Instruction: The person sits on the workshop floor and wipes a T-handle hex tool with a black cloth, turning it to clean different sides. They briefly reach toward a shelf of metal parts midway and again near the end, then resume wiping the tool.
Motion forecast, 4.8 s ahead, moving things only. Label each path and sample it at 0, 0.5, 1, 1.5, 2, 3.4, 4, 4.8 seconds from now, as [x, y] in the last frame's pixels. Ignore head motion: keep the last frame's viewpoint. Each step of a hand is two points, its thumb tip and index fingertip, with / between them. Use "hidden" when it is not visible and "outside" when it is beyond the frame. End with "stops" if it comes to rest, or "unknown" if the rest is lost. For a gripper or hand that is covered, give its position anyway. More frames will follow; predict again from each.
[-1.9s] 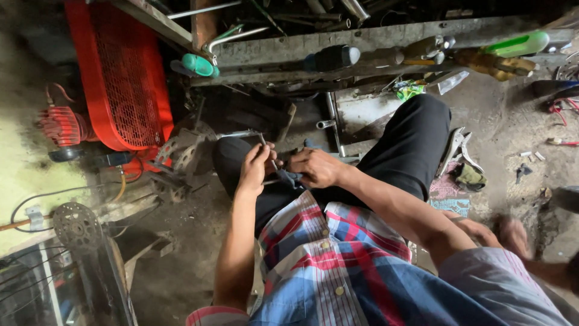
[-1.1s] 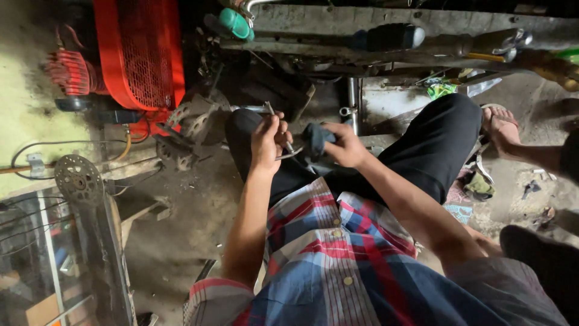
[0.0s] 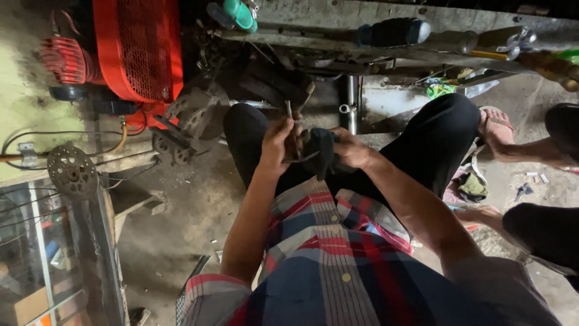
black cloth: [320, 149] [323, 139] [312, 141] [311, 140] [311, 140] [311, 137] [313, 136] [316, 134]
left hand: [290, 119]/[297, 121] [282, 118]/[292, 116] [285, 120]/[291, 113] [281, 117]/[286, 109] [283, 118]/[286, 109] [286, 115]/[288, 106] [287, 117]/[290, 108] [290, 117]/[294, 108]
right hand: [327, 148]/[317, 146] [329, 139]/[323, 138] [322, 139]/[317, 145] [322, 138]/[313, 137] [320, 139]/[311, 140] [314, 137]/[306, 132] [317, 134]/[311, 130] [317, 137]/[313, 127]

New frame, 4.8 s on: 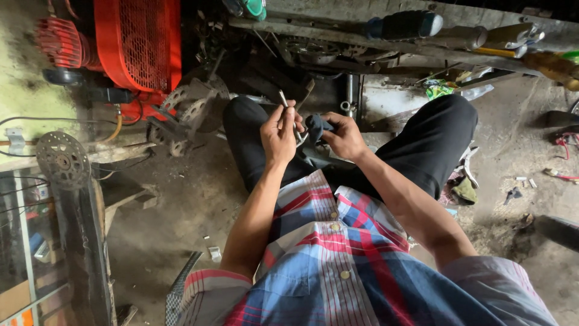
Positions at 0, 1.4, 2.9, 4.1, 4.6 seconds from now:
metal T-handle hex tool: [292, 120] [288, 128] [313, 124] [293, 136] [316, 122]
black cloth: [316, 129] [319, 134] [332, 120] [310, 147] [331, 123]
left hand: [292, 111]/[297, 102] [284, 120]/[274, 117] [311, 130]/[310, 133] [298, 129]/[289, 116] [312, 128]/[311, 124]
right hand: [317, 132]/[313, 123] [328, 136]/[321, 121] [334, 111]/[330, 114] [316, 151]/[315, 149] [332, 121]/[330, 120]

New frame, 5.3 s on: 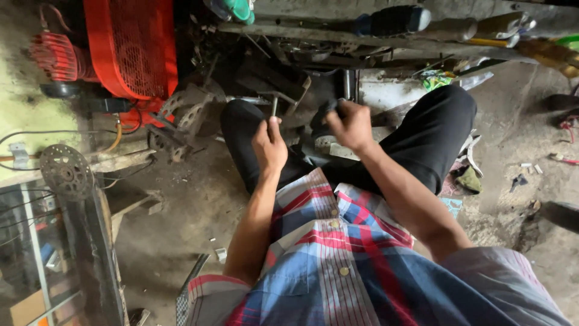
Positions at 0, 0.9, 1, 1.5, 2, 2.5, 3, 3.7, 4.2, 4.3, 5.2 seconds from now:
metal T-handle hex tool: [274, 112] [287, 110] [274, 104] [286, 112] [290, 113] [299, 120] [301, 119] [303, 118] [303, 119] [304, 117] [310, 123]
black cloth: [324, 118] [314, 130] [316, 127] [319, 102] [327, 120] [320, 119] [325, 121] [327, 121] [325, 119] [323, 118] [327, 124]
left hand: [275, 120]/[279, 122] [289, 117]/[287, 115] [273, 110]/[272, 109] [284, 120]/[292, 127] [291, 122]/[294, 126] [298, 126]/[300, 124] [301, 125]/[302, 125] [301, 124]/[302, 128] [301, 124]/[297, 122] [301, 124]/[298, 121] [307, 129]/[302, 126]
right hand: [327, 116]/[341, 117] [325, 119]/[321, 126] [328, 119]/[326, 129] [325, 118]/[323, 112] [322, 129]/[324, 108] [323, 128]/[324, 115] [328, 116]/[327, 113] [334, 108]/[331, 110] [333, 115]/[322, 104] [329, 111]/[320, 102] [323, 114]/[325, 122]

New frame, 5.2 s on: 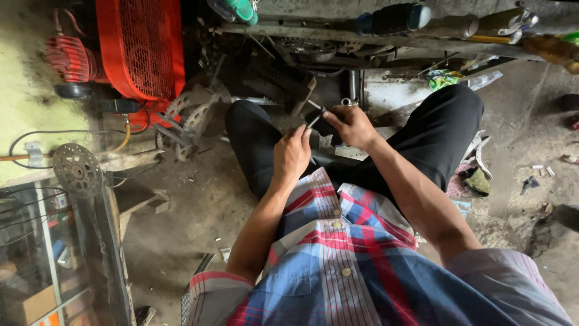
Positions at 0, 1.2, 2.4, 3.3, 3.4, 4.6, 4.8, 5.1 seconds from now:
metal T-handle hex tool: [312, 124] [311, 131] [311, 126] [297, 126] [293, 116] [315, 119] [316, 129] [324, 138]
black cloth: [329, 125] [327, 135] [333, 120] [330, 107] [335, 103] [329, 120] [330, 127] [328, 125]
left hand: [309, 130]/[305, 127] [308, 137]/[315, 131] [309, 130]/[313, 142] [304, 126]/[302, 122] [296, 124]/[295, 122] [311, 126]/[310, 118] [317, 137]/[311, 124] [335, 160]/[336, 134]
right hand: [325, 115]/[328, 123] [323, 129]/[322, 127] [332, 119]/[330, 118] [347, 107]/[344, 98] [353, 101]/[348, 91] [332, 110]/[330, 110] [329, 114]/[329, 110] [327, 124]/[322, 119]

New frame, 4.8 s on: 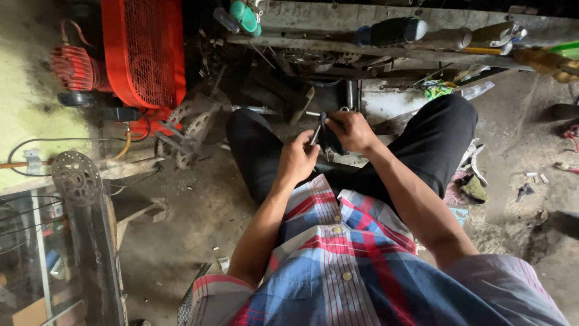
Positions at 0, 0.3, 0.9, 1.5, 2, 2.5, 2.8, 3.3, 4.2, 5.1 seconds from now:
metal T-handle hex tool: [315, 136] [323, 145] [303, 134] [321, 120] [306, 126] [301, 129] [294, 130] [284, 137] [282, 122] [308, 104]
black cloth: [328, 134] [327, 132] [316, 156] [333, 137] [317, 116] [306, 114] [305, 109] [298, 124] [330, 99] [326, 119]
left hand: [316, 143]/[311, 131] [334, 166]/[334, 141] [303, 117]/[294, 104] [304, 129]/[306, 126] [303, 138]/[308, 143] [300, 137]/[305, 149] [290, 139]/[298, 148] [276, 146]/[283, 157] [285, 130]/[292, 135] [309, 119]/[313, 119]
right hand: [327, 121]/[328, 117] [325, 131]/[321, 126] [319, 151]/[316, 145] [344, 116]/[336, 128] [315, 113]/[316, 108] [306, 116]/[309, 108] [303, 117]/[306, 104] [301, 131]/[297, 112] [357, 87]/[348, 83] [340, 116]/[347, 115]

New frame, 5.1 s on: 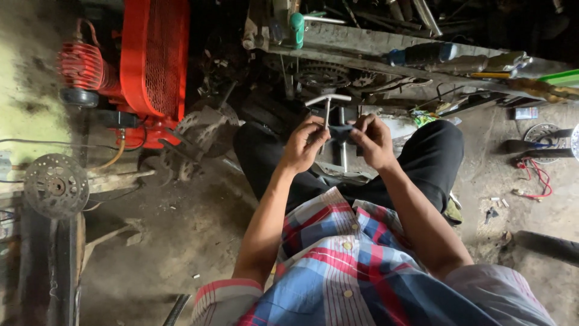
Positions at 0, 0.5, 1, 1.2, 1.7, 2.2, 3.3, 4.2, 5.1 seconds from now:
metal T-handle hex tool: [327, 120] [333, 114] [338, 121] [332, 116] [316, 111] [301, 132] [311, 134] [317, 137] [310, 138]
black cloth: [341, 135] [332, 153] [330, 158] [339, 150] [330, 146] [335, 156] [333, 140] [328, 146] [328, 150]
left hand: [327, 133]/[329, 135] [333, 124]/[334, 127] [338, 133]/[338, 133] [332, 127]/[333, 129] [315, 121]/[317, 113] [286, 115]/[286, 112] [297, 137]/[291, 120] [313, 150]/[313, 136] [307, 140]/[309, 133]
right hand: [354, 134]/[361, 133] [337, 155]/[335, 153] [328, 169]/[322, 163] [331, 154]/[327, 147] [323, 151]/[323, 142] [333, 163]/[326, 147] [345, 126]/[336, 124] [321, 148]/[320, 139] [322, 161]/[322, 139]

